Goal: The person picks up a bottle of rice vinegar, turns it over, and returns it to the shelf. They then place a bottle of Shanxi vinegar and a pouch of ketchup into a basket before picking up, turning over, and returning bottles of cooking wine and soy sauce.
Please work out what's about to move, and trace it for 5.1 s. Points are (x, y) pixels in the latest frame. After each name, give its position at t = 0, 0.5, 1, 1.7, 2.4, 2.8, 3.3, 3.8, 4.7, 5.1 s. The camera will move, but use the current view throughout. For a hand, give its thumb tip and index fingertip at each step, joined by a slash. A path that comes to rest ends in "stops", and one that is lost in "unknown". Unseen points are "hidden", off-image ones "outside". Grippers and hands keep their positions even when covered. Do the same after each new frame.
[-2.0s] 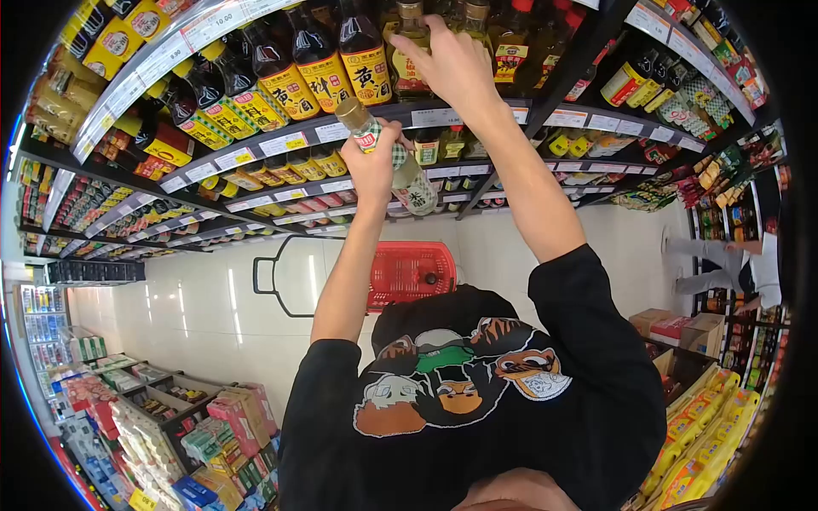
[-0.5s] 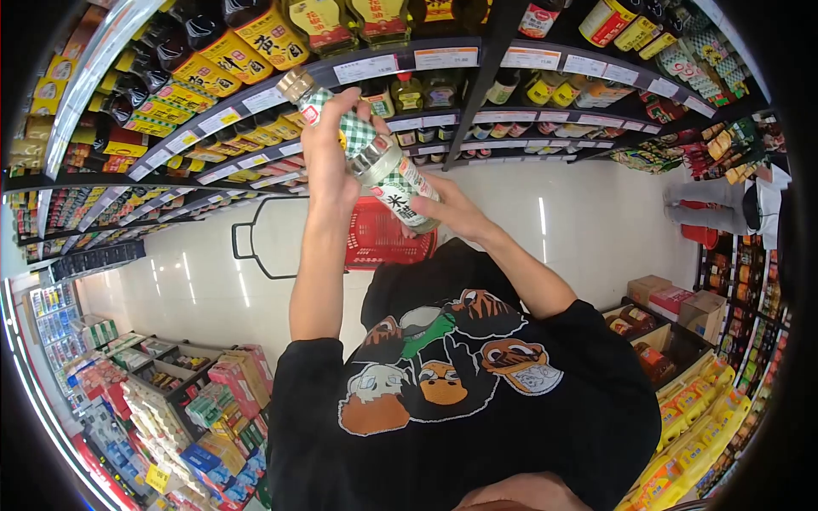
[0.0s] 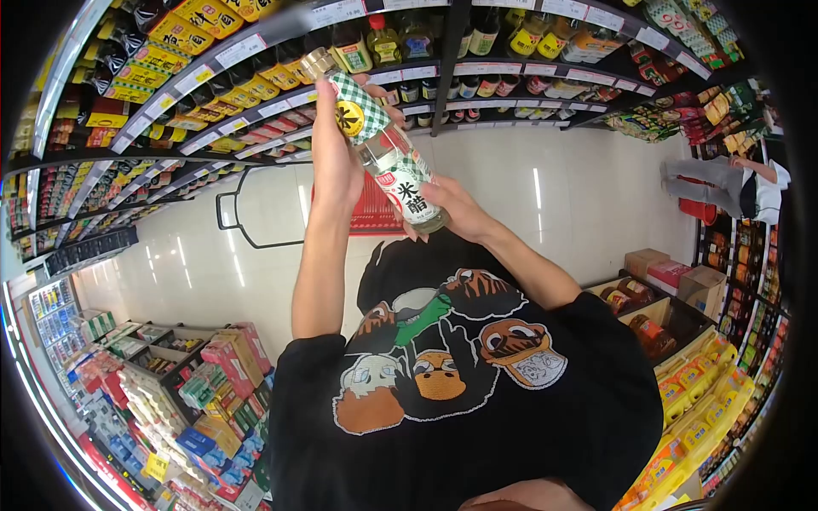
clear rice vinegar bottle with green checkered label: (381, 147) (431, 169) (593, 88) (662, 78) (715, 56) (714, 36) (699, 19) (678, 5) (668, 0) outside
left hand: (318, 84)/(368, 78) (365, 126)/(422, 95) (579, 60)/(594, 63) (695, 85)/(679, 70) (724, 98)/(702, 34) (685, 57)/(678, 17) (679, 54)/(653, 11) (679, 54)/(654, 12) (674, 50)/(657, 9) (671, 50)/(656, 12)
right hand: (419, 186)/(403, 196) (489, 206)/(438, 240) (636, 132)/(589, 144) (680, 122)/(654, 106) unknown

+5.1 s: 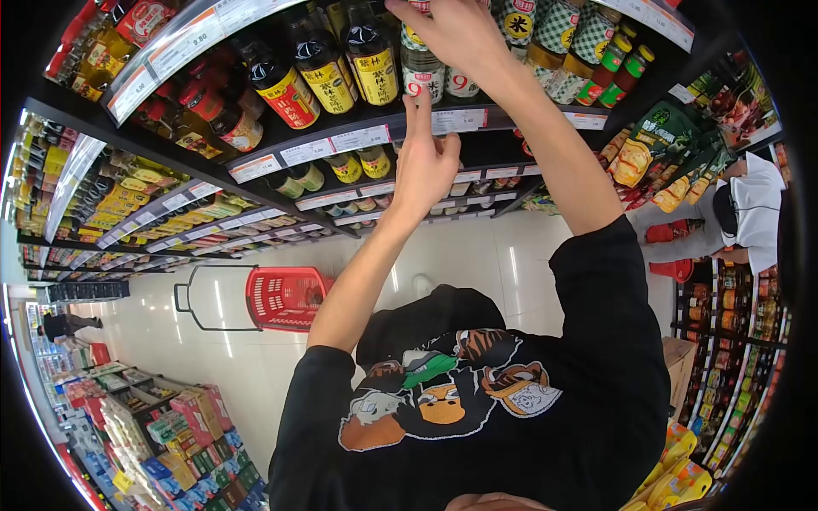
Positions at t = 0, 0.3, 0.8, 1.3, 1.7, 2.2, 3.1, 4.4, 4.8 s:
left hand: (452, 134)/(420, 88) (454, 138)/(439, 98) (441, 139)/(429, 102) (309, 115)/(259, 111) (315, 114)/(291, 117) (316, 111)/(291, 115) (307, 317)/(316, 318) (319, 304)/(312, 298) (316, 298)/(312, 302)
right hand: (397, 2)/(433, 1) (400, 1)/outside (407, 8)/outside (391, 117)/(402, 112) (384, 111)/(399, 111) (382, 110)/(399, 111) (369, 233)/(367, 231) (282, 307)/(281, 307) (292, 301)/(292, 301)

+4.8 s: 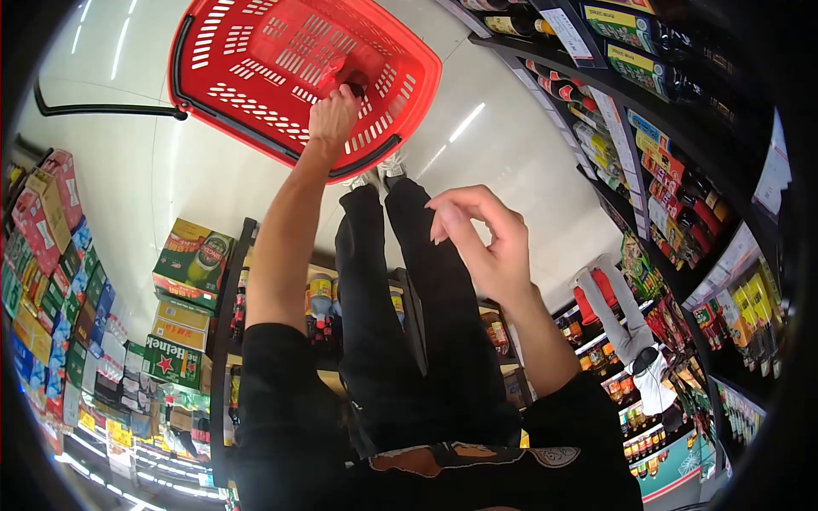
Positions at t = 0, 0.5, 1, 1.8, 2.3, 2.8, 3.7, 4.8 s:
dark Shanxi vinegar bottle with red and yellow label: (353, 87) (255, 278) hidden hidden hidden hidden hidden hidden
left hand: (359, 97)/(341, 97) (233, 333)/(196, 313) unknown
right hand: (444, 215)/(438, 206) (423, 335)/(437, 253) unknown

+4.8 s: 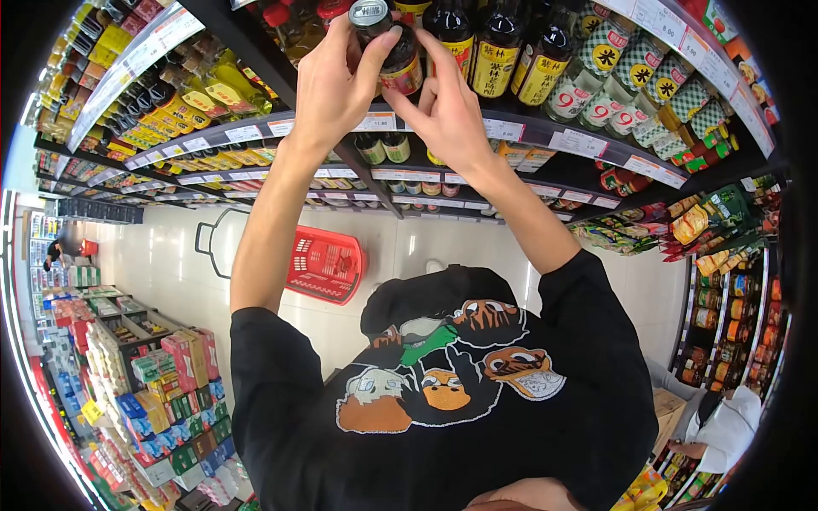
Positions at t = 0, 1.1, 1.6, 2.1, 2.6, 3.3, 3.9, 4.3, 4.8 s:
dark Shanxi vinegar bottle with red and yellow label: (397, 61) (404, 48) (404, 50) (404, 55) (415, 42) stops
dark Shanxi vinegar bottle with red and yellow label: (452, 45) (452, 45) (445, 57) (446, 58) (449, 66) stops
left hand: (392, 37)/(387, 15) outside outside (402, 5)/outside (400, 29)/outside (522, 54)/(481, 5) (516, 47)/(474, 6) (518, 54)/(478, 8) (491, 134)/(489, 123)
right hand: (391, 100)/(421, 39) (469, 42)/outside (440, 29)/outside (441, 28)/outside (528, 54)/(528, 31) (544, 55)/(576, 40) (544, 57)/(569, 38) (577, 101)/(603, 89) (557, 112)/(593, 109)

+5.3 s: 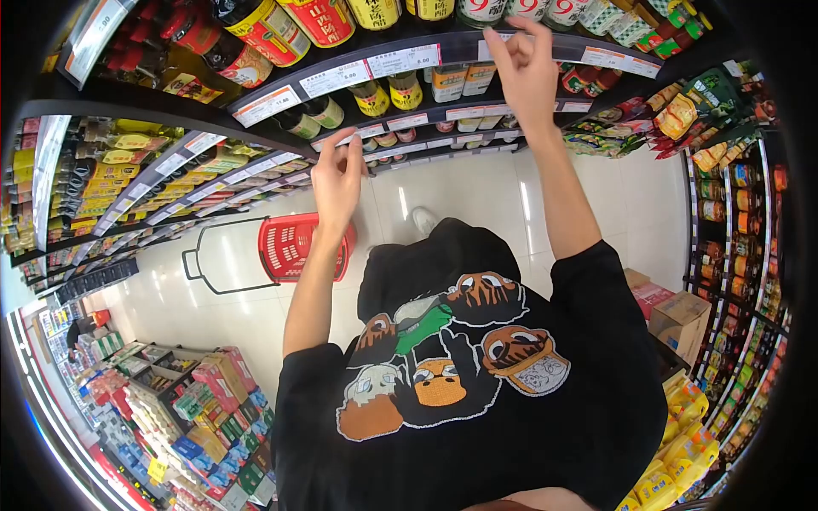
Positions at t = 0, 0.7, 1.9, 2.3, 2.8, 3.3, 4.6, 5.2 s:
left hand: (360, 143)/(354, 134) (388, 112)/(355, 97) (440, 150)/(424, 122) (463, 115)/(458, 91) (461, 108)/(451, 89) (457, 104)/(442, 93) (443, 97)/(439, 97) (438, 102)/(433, 105)
right hand: (485, 39)/(508, 26) (397, 107)/(423, 80) (480, 110)/(487, 100) (469, 92)/(482, 69) (467, 92)/(482, 72) (462, 94)/(478, 70) (467, 101)/(479, 74) (462, 97)/(477, 79)

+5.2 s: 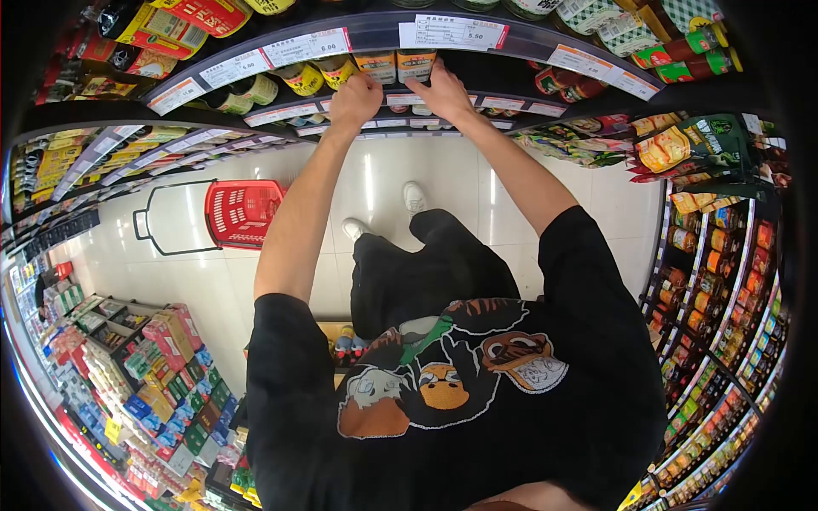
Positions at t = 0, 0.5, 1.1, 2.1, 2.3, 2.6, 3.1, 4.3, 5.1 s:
red ketchup pouch: hidden hidden hidden (246, 227) (246, 227) (246, 227) (246, 227) (250, 217) (121, 297)
clear bottle with orange and white label: (415, 65) (415, 66) (413, 65) (337, 101) (337, 101) (337, 101) hidden hidden hidden
left hand: (377, 85)/(373, 88) (381, 86)/(375, 86) (384, 90)/(374, 86) (221, 306)/(235, 307) (208, 316)/(220, 318) (201, 313)/(210, 314) (178, 295)/(189, 296) (236, 256)/(241, 253) (145, 299)/(142, 287)
right hand: (405, 82)/(430, 62) (403, 86)/(431, 62) (403, 81)/(434, 60) (247, 301)/(249, 292) (224, 316)/(225, 308) (203, 307)/(204, 301) (182, 264)/(184, 262) (260, 215)/(264, 222) (111, 274)/(124, 290)

